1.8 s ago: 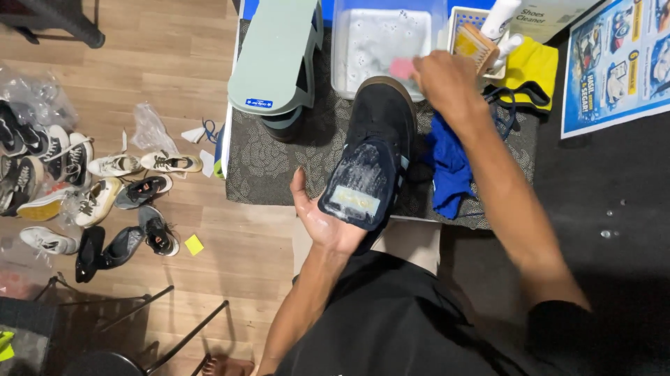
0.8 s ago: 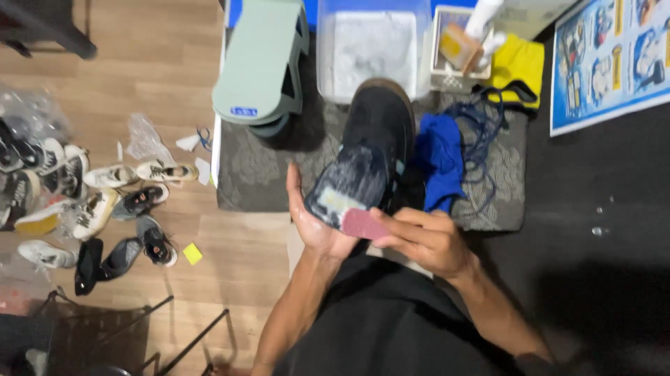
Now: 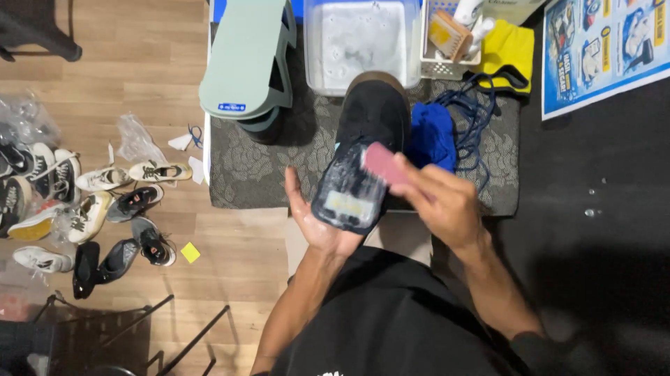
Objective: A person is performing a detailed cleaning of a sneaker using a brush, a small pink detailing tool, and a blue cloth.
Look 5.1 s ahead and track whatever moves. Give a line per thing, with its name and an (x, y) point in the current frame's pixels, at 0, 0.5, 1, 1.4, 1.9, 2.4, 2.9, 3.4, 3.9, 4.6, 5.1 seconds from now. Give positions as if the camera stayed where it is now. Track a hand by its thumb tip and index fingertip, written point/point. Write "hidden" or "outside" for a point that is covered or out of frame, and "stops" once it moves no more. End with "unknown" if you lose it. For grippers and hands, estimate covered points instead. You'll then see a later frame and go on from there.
black sneaker with light blue stripes: (364, 155) (367, 164) (362, 165) (370, 165) (372, 166) (366, 153) (369, 138) (374, 137) (367, 136) (366, 140) (370, 148)
small pink brush: (396, 173) (391, 178) (396, 200) (403, 189) (391, 189) (386, 177) (386, 159) (394, 161) (396, 175) (396, 185) (398, 158)
left hand: (288, 175)/(350, 152) (299, 195)/(355, 166) (302, 197)/(351, 164) (313, 204)/(355, 172) (322, 219)/(355, 179) (297, 192)/(352, 164) (309, 163)/(363, 166) (314, 167)/(366, 150) (299, 173)/(357, 143) (286, 165)/(351, 140) (303, 176)/(360, 154)
right hand: (396, 197)/(396, 193) (395, 198)/(392, 175) (404, 212)/(393, 185) (413, 212)/(397, 189) (398, 222)/(396, 223) (392, 205)/(387, 201) (387, 188)/(391, 190) (395, 194)/(400, 197) (393, 207)/(396, 205) (398, 209)/(398, 211) (396, 185)/(401, 190)

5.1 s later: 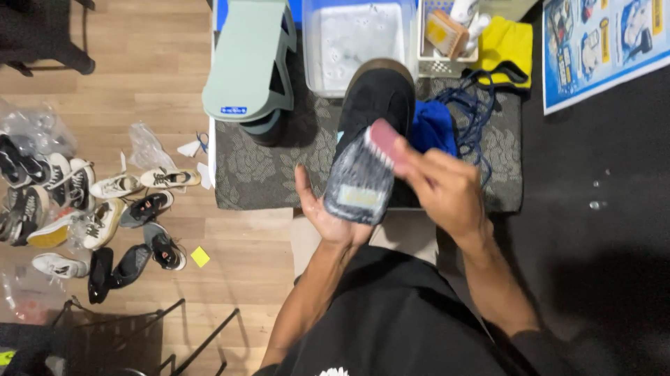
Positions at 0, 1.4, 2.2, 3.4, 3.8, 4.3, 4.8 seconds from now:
black sneaker with light blue stripes: (367, 142) (363, 139) (367, 141) (334, 145) (340, 161) (350, 175) (357, 168)
small pink brush: (396, 151) (384, 182) (382, 158) (397, 75) stops
blue cloth: (433, 129) (433, 129) (433, 129) (433, 129) (419, 156) (338, 152) (311, 176)
left hand: (302, 172)/(357, 148) (298, 178)/(350, 143) (298, 171)/(356, 146) (264, 185)/(317, 151) (273, 206)/(326, 168) (286, 187)/(345, 167) (287, 190)/(342, 154)
right hand: (394, 179)/(399, 184) (392, 201)/(389, 191) (383, 189)/(385, 190) (430, 104)/(440, 87) (464, 142)/(463, 138) (355, 193)/(336, 153) (359, 197)/(332, 185)

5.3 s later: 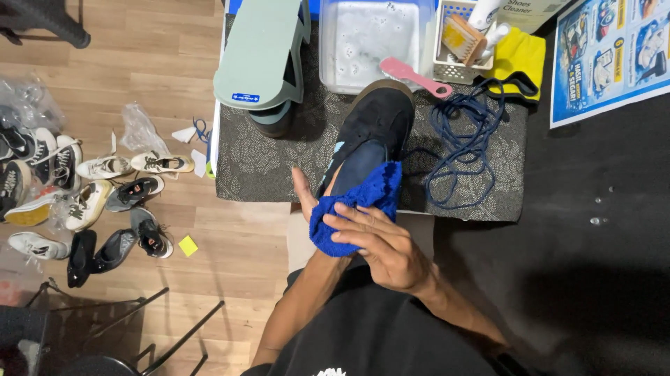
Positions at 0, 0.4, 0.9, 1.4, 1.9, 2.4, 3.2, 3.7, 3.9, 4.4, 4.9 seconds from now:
black sneaker with light blue stripes: (366, 157) (371, 156) (359, 154) (368, 148) (363, 141) (350, 135) (354, 148) (362, 158) (361, 172) (372, 175) (366, 169)
blue cloth: (358, 207) (368, 216) (422, 223) (365, 193) (373, 191) (410, 184) (393, 193) (413, 163) (377, 160) (367, 145) (418, 143)
left hand: (302, 175)/(346, 149) (296, 170)/(351, 151) (284, 170)/(344, 148) (301, 151)/(353, 139) (283, 147)/(352, 131) (276, 150)/(341, 124) (283, 164)/(342, 141) (305, 164)/(363, 143) (310, 159)/(368, 140) (321, 172)/(374, 148) (312, 175)/(366, 154)
right hand: (361, 252)/(331, 237) (397, 264)/(364, 247) (488, 216)/(463, 202) (340, 226)/(327, 202) (367, 231)/(364, 212) (426, 190)/(419, 171) (420, 202)/(401, 190) (446, 124)/(427, 112) (400, 106)/(403, 76) (377, 161)/(369, 149) (435, 142)/(421, 125)

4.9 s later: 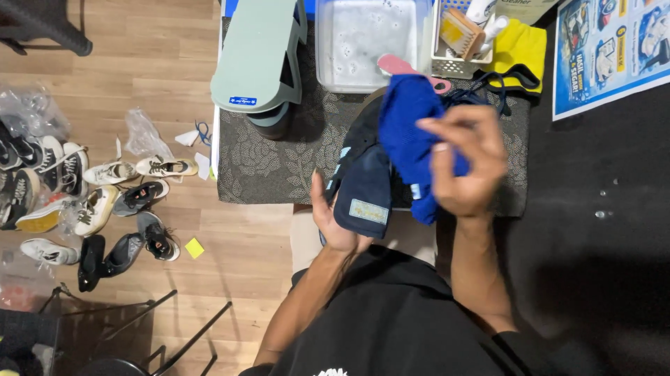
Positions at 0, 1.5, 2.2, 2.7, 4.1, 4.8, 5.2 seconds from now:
black sneaker with light blue stripes: (366, 167) (362, 160) (371, 177) (354, 167) (352, 166) (338, 182) (330, 184)
blue cloth: (416, 141) (384, 188) (395, 170) (435, 162) stops
left hand: (313, 175)/(365, 152) (296, 175)/(351, 157) (318, 171)/(373, 164) (313, 163)/(351, 156) (363, 133)/(378, 153) (333, 148)/(363, 167) (328, 151)/(358, 170)
right hand: (435, 138)/(420, 122) (382, 218)/(369, 205) (383, 172)/(376, 161) (386, 212)/(375, 174) (369, 187)/(359, 148) (342, 165)/(341, 118) (329, 145)/(331, 102)

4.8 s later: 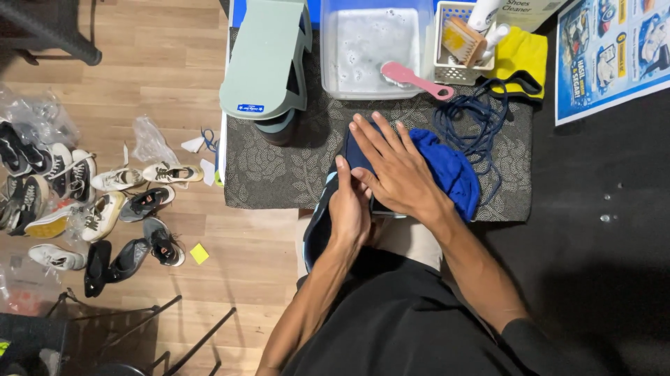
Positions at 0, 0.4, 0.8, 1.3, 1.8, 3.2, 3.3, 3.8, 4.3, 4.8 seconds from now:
black sneaker with light blue stripes: (345, 188) (337, 190) (334, 199) (336, 199) (339, 189) (335, 188) (335, 187) (340, 195) (340, 199) (343, 199)
small pink brush: (416, 80) (416, 80) (416, 80) (416, 80) (413, 76) (404, 53) (407, 52) (387, 156) (390, 159) (403, 154)
left hand: (341, 155)/(369, 173) (335, 158)/(364, 177) (350, 163)/(377, 203) (362, 169)/(380, 203) (349, 160)/(358, 153) (346, 153)/(354, 148) (356, 160)/(362, 155) (347, 165)/(355, 163) (354, 168)/(372, 176) (354, 166)/(367, 183)
right hand: (349, 172)/(349, 125) (337, 152)/(338, 110) (349, 121)/(344, 97) (376, 95)/(363, 81) (413, 82)/(420, 77) (417, 58)/(423, 55) (410, 70)/(422, 62) (393, 171)/(389, 164) (394, 172)/(393, 170) (402, 171)/(405, 178)

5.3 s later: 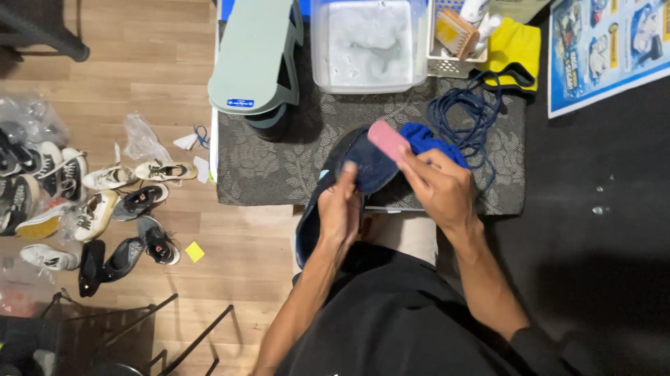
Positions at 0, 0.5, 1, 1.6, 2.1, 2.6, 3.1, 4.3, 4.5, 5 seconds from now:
black sneaker with light blue stripes: (337, 193) (334, 190) (340, 187) (344, 192) (345, 194) (342, 189) (342, 185) (344, 181) (346, 189) (338, 223)
small pink brush: (398, 149) (383, 172) (374, 196) (401, 155) (378, 186) (392, 180) (390, 195) (403, 75) stops
blue cloth: (433, 149) (433, 149) (433, 149) (433, 149) (433, 149) (433, 149) (433, 149) (439, 180) (449, 207) (353, 241)
left hand: (348, 152)/(357, 163) (341, 157)/(347, 159) (340, 154)/(347, 156) (351, 163)/(360, 165) (340, 175)/(353, 173) (350, 163)/(354, 170) (353, 162)/(358, 172) (329, 139)/(337, 135) (331, 145)/(339, 138) (350, 172)/(361, 157)
right hand: (399, 165)/(395, 163) (393, 180)/(391, 183) (390, 195)/(386, 198) (398, 174)/(395, 172) (391, 186)/(396, 193) (403, 184)/(396, 179) (405, 198)/(401, 197) (421, 163)/(427, 134) (445, 168)/(438, 145) (354, 180)/(338, 149)

